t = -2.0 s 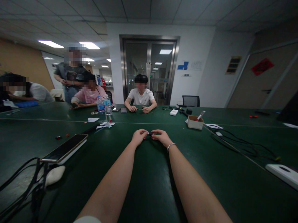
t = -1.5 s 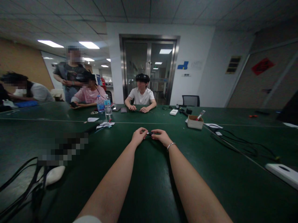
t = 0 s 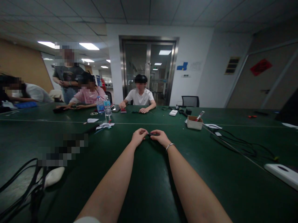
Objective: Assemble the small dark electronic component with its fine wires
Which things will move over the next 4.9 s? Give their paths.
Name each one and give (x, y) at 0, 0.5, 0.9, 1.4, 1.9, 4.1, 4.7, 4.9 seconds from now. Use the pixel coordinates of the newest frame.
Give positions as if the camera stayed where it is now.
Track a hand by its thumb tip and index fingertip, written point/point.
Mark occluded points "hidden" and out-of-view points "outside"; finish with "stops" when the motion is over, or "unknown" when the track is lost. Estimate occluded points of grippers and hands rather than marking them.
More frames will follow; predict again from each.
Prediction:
small dark electronic component: (149, 135) (149, 134) (149, 134) (149, 135) (148, 135) (194, 141) (167, 139) (159, 138)
right hand: (151, 138)/(150, 133) (151, 138)/(150, 132) (150, 138)/(150, 133) (150, 137)/(150, 133) (150, 138)/(150, 133) (195, 134)/(197, 133) unknown

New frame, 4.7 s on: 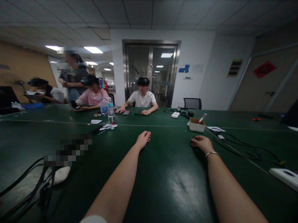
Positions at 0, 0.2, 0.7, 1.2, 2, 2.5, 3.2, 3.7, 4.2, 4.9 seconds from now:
small dark electronic component: (170, 141) (162, 140) (150, 136) (150, 135) (153, 137) stops

